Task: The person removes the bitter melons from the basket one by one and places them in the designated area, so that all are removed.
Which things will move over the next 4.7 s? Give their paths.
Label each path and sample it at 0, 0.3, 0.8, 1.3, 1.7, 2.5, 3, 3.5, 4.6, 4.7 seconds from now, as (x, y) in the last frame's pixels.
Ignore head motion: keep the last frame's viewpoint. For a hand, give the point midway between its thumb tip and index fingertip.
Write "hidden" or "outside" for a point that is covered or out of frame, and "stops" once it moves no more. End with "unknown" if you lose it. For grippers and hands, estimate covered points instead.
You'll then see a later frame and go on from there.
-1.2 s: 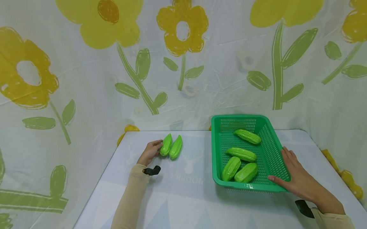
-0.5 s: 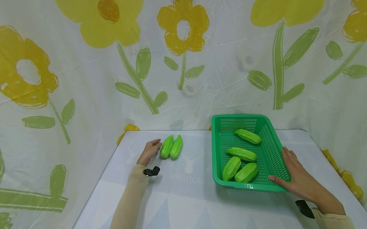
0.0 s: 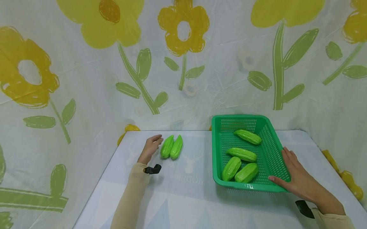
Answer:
left hand: (160, 137) (166, 131) (177, 126) (192, 117) (209, 115) (237, 124) (242, 132) (244, 139) (243, 147) (243, 148)

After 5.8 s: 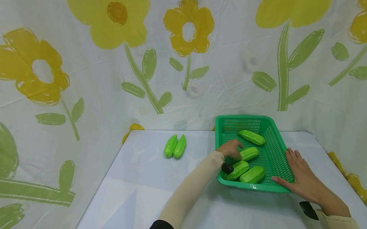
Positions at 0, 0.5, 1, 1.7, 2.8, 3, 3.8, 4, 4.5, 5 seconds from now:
green bitter melon: (248, 154) (246, 151) (245, 145) (238, 136) (220, 131) (217, 131) (203, 132) (200, 133) (196, 137) (194, 141)
left hand: (243, 154) (244, 151) (242, 146) (233, 137) (214, 134) (210, 134) (197, 136) (195, 137) (191, 140) (189, 145)

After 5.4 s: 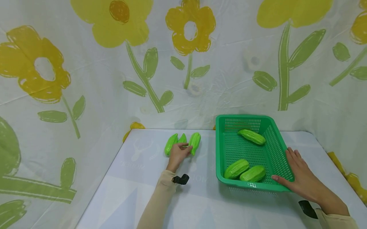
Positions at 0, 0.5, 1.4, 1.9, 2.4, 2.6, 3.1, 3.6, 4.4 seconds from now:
left hand: (190, 146) (191, 149) (191, 150) (189, 148) (192, 145) (196, 143) (208, 146) (220, 152) (240, 161)

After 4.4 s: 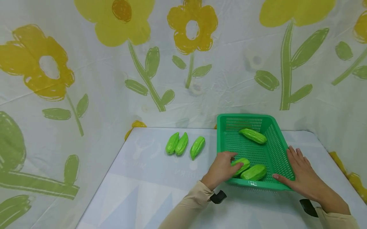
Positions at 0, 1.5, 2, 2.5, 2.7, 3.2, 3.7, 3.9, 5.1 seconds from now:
green bitter melon: (241, 165) (244, 165) (244, 163) (245, 161) (245, 160) (244, 158) (242, 156) (241, 155) (224, 149)
left hand: (240, 160) (238, 171) unknown

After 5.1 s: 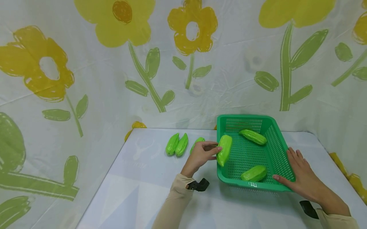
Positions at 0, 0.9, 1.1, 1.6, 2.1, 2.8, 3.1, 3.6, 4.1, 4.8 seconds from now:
green bitter melon: (224, 150) (205, 145) (201, 145) (190, 146) (180, 148) (170, 155) (168, 159) (166, 163) (166, 165) (177, 171)
left hand: (221, 147) (200, 142) (195, 142) (184, 143) (172, 146) (163, 153) (162, 157) (160, 161) (160, 162) (156, 160)

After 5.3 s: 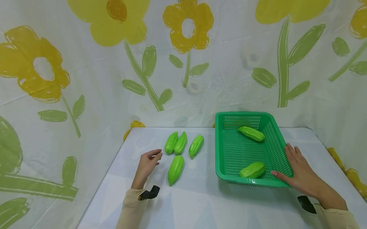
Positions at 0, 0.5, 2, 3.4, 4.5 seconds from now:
left hand: (160, 152) (175, 145) (225, 146) (247, 157) (254, 165)

